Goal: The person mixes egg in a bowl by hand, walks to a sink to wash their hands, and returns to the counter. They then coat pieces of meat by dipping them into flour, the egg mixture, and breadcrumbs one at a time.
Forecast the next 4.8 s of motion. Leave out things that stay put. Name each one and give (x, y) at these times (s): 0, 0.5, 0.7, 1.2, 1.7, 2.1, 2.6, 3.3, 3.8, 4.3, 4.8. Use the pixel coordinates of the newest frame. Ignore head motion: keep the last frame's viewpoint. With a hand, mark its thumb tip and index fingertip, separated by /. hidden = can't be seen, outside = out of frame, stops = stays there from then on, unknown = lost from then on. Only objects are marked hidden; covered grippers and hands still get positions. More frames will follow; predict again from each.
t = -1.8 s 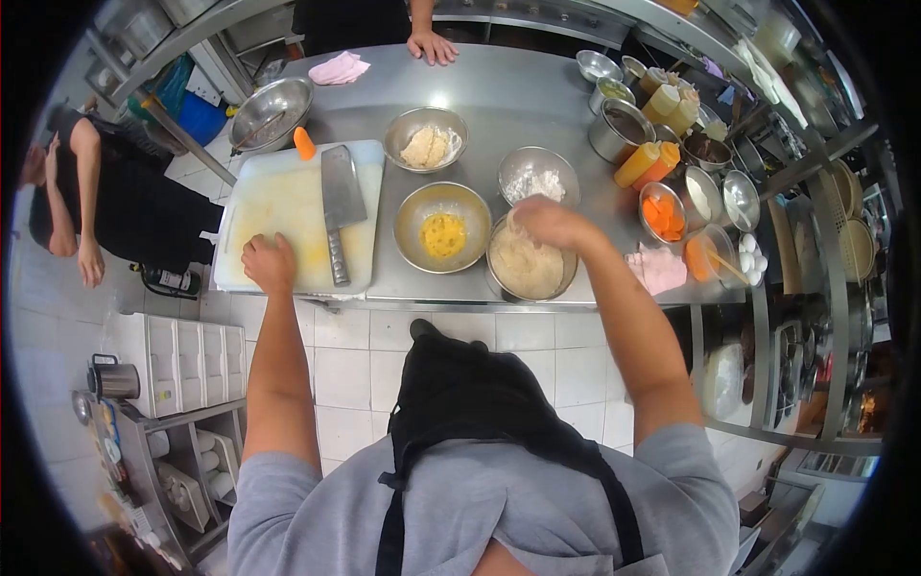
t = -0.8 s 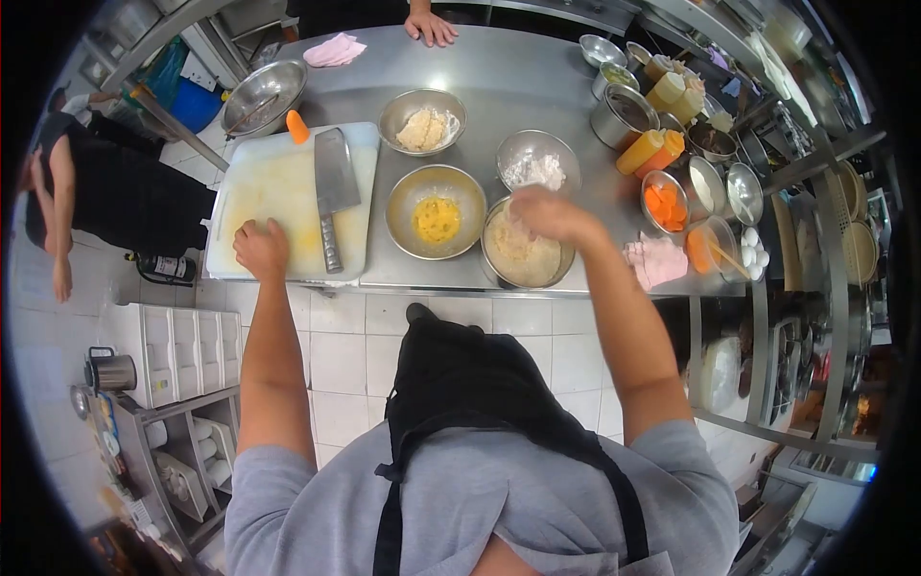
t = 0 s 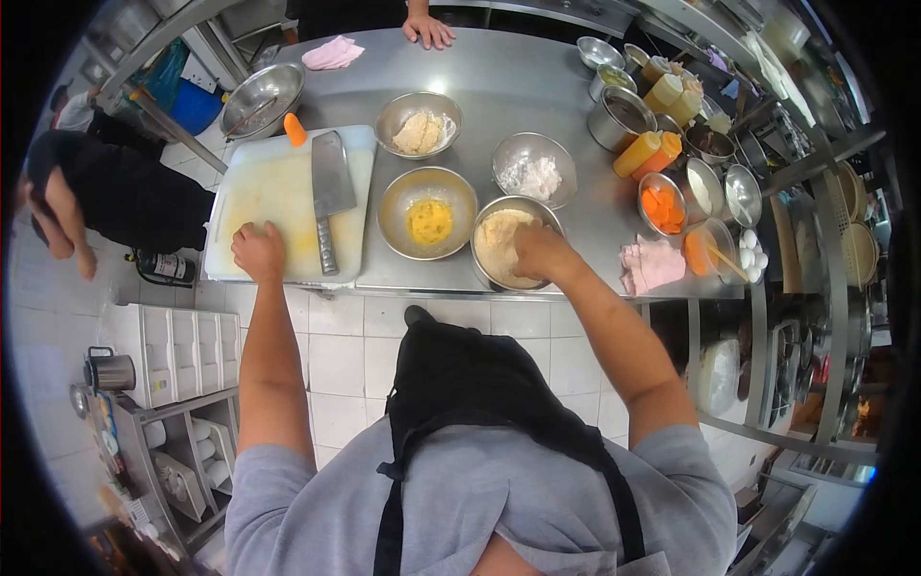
flat piece of meat: (509, 245) (510, 225) (506, 238) (501, 239) (503, 243) (511, 245) (511, 229) (504, 245) (498, 244) (510, 232) (467, 139)
right hand: (523, 261)/(526, 239) (511, 210)/(513, 210) (499, 223)/(499, 227) (517, 241)/(513, 212) (529, 252)/(533, 235) (529, 255)/(528, 240) (503, 211)/(508, 224) (495, 227)/(492, 235) (504, 256)/(492, 217) (518, 231)/(514, 215) (472, 128)/(462, 126)

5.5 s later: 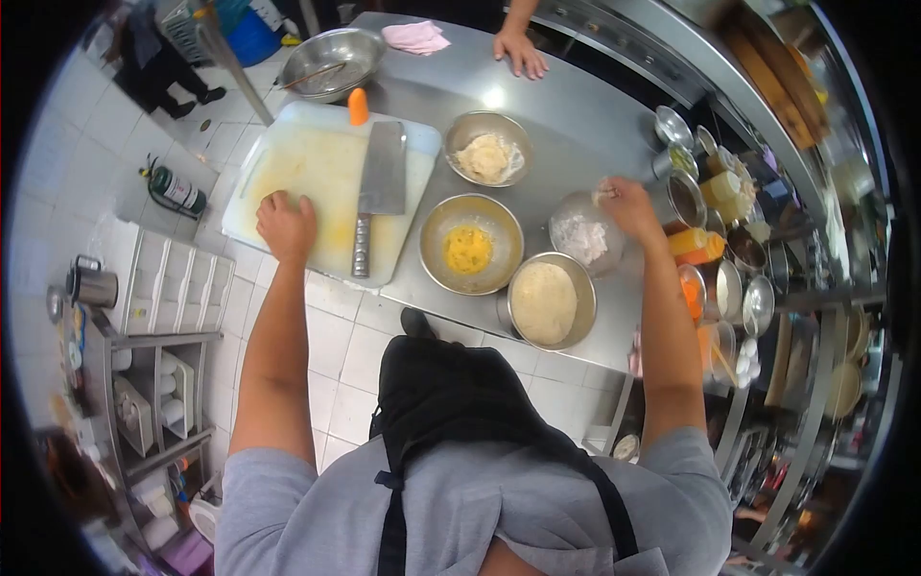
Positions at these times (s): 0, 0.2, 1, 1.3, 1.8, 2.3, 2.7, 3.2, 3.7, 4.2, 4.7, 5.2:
flat piece of meat: (599, 200) (597, 234) (595, 229) (603, 227) (530, 220) (458, 252) (464, 243) (457, 247) (462, 249) (462, 235) (462, 227) (493, 191)
right hand: (598, 199)/(600, 186) (610, 238)/(608, 219) (617, 229)/(614, 209) (621, 225)/(613, 214) (544, 220)/(539, 210) (467, 266)/(470, 250) (482, 223)/(476, 209) (468, 256)/(452, 254) (478, 249)/(459, 241) (478, 221)/(467, 210) (470, 221)/(461, 205) (520, 188)/(504, 169)

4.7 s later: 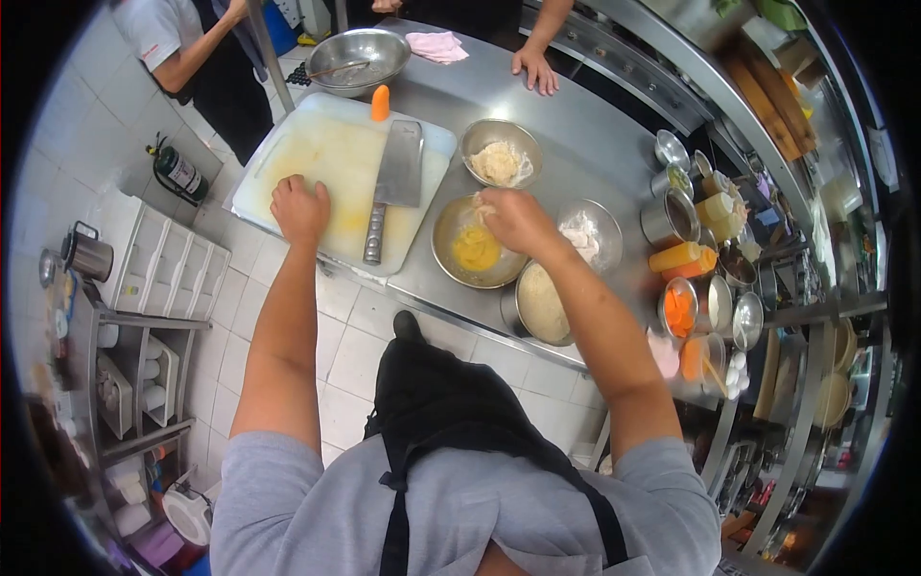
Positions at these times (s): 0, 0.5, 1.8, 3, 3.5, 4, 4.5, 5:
flat piece of meat: (479, 217) (518, 180) (575, 204) (548, 300) (567, 276) (549, 300) stops
left hand: (319, 182)/(300, 176) (318, 185)/(300, 179) (319, 186)/(300, 179) (321, 186)/(302, 179) (320, 185)/(301, 177) (322, 185)/(302, 177) (480, 319)/(485, 308) (466, 320)/(475, 296)
right hand: (487, 213)/(479, 198) (543, 178)/(528, 162) (600, 208)/(591, 192) (553, 318)/(559, 292) (573, 275)/(571, 263) (547, 277)/(541, 287) (532, 285)/(533, 281) (550, 311)/(549, 284)

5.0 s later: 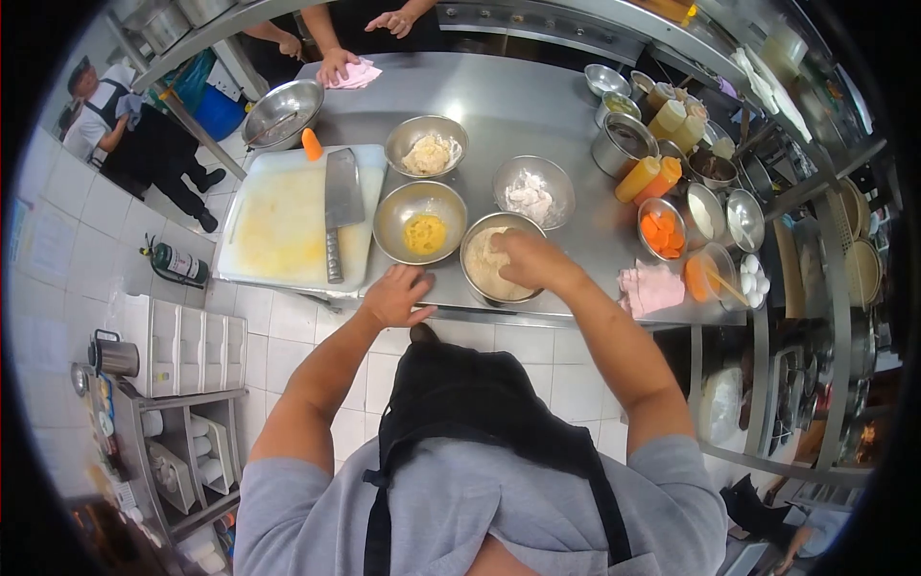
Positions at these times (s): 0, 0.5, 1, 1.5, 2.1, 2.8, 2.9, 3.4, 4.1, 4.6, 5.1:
left hand: (431, 305)/(431, 281) (430, 311)/(430, 279) (418, 301)/(417, 281) (397, 260)/(398, 255) stops
right hand: (505, 271)/(497, 246) (528, 266)/(525, 254) (516, 258)/(514, 245) (491, 249)/(497, 261) (496, 237)/(500, 246) (510, 256)/(503, 244) (509, 246)/(499, 232) (514, 287)/(514, 264) (486, 250)/(493, 254) (485, 275)/(487, 243) (495, 264)/(492, 237)

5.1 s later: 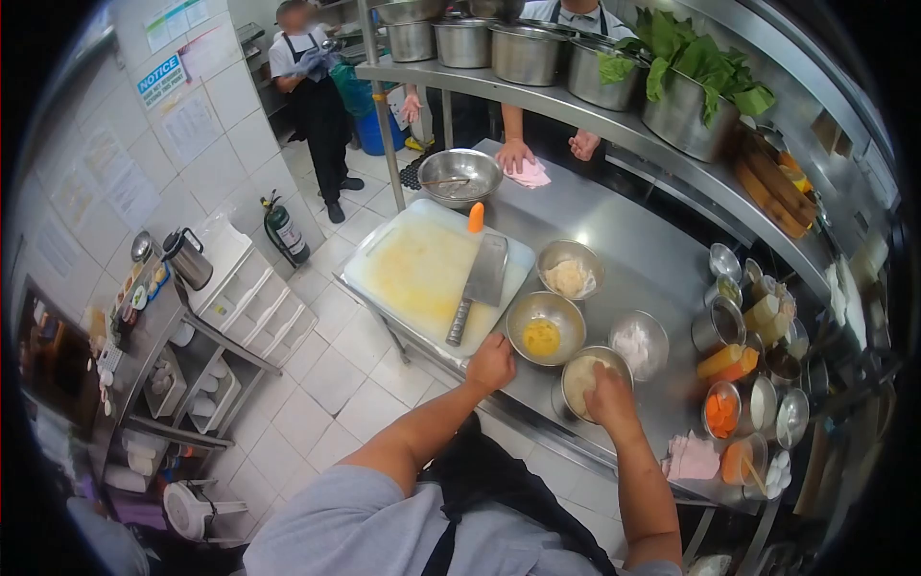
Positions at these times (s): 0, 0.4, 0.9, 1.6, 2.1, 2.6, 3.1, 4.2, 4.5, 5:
flat piece of meat: (589, 383) (604, 385) (631, 365) (561, 274) (569, 274) stops
flat piece of meat: hidden hidden hidden hidden (654, 311) (634, 335) (647, 330) stops
right hand: (591, 391)/(598, 369) (619, 389)/(623, 379) (649, 362)/(645, 349) (570, 270)/(569, 264) (655, 311)/(656, 308) (633, 348)/(632, 331) (655, 331)/(648, 320) (654, 329)/(650, 322) (651, 336)/(648, 325) (653, 331)/(659, 315)

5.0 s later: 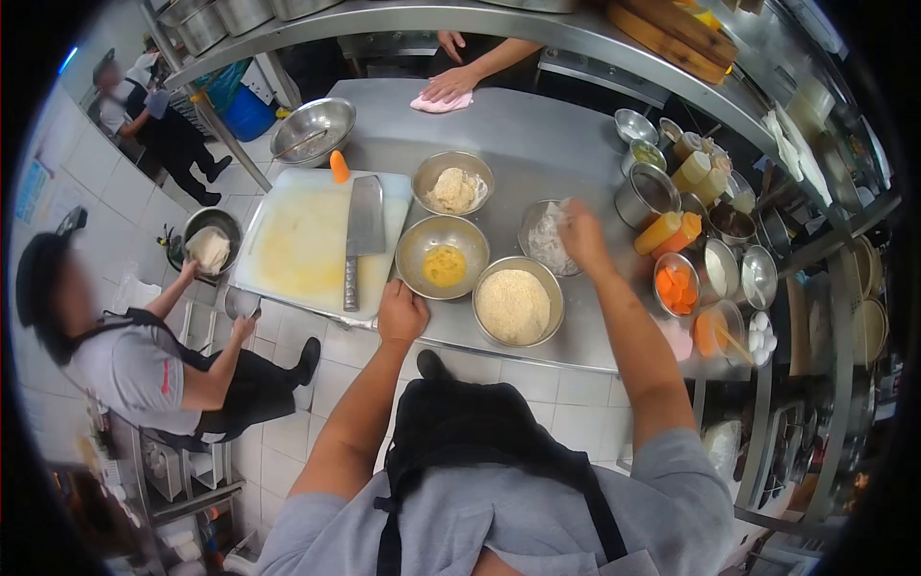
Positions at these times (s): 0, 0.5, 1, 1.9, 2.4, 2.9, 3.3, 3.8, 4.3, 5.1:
flat piece of meat: (555, 223) (544, 236) (579, 208) (537, 233) (547, 237) (562, 227) (568, 233) (549, 244) (552, 247) (545, 218)
right hand: (566, 223)/(567, 202) (551, 250)/(543, 243) (590, 205)/(584, 191) (536, 233)/(530, 220) (554, 239)/(556, 229) (571, 222)/(562, 220) (573, 232)/(576, 219) (550, 251)/(548, 242) (560, 249)/(553, 244) (563, 209)/(549, 202)

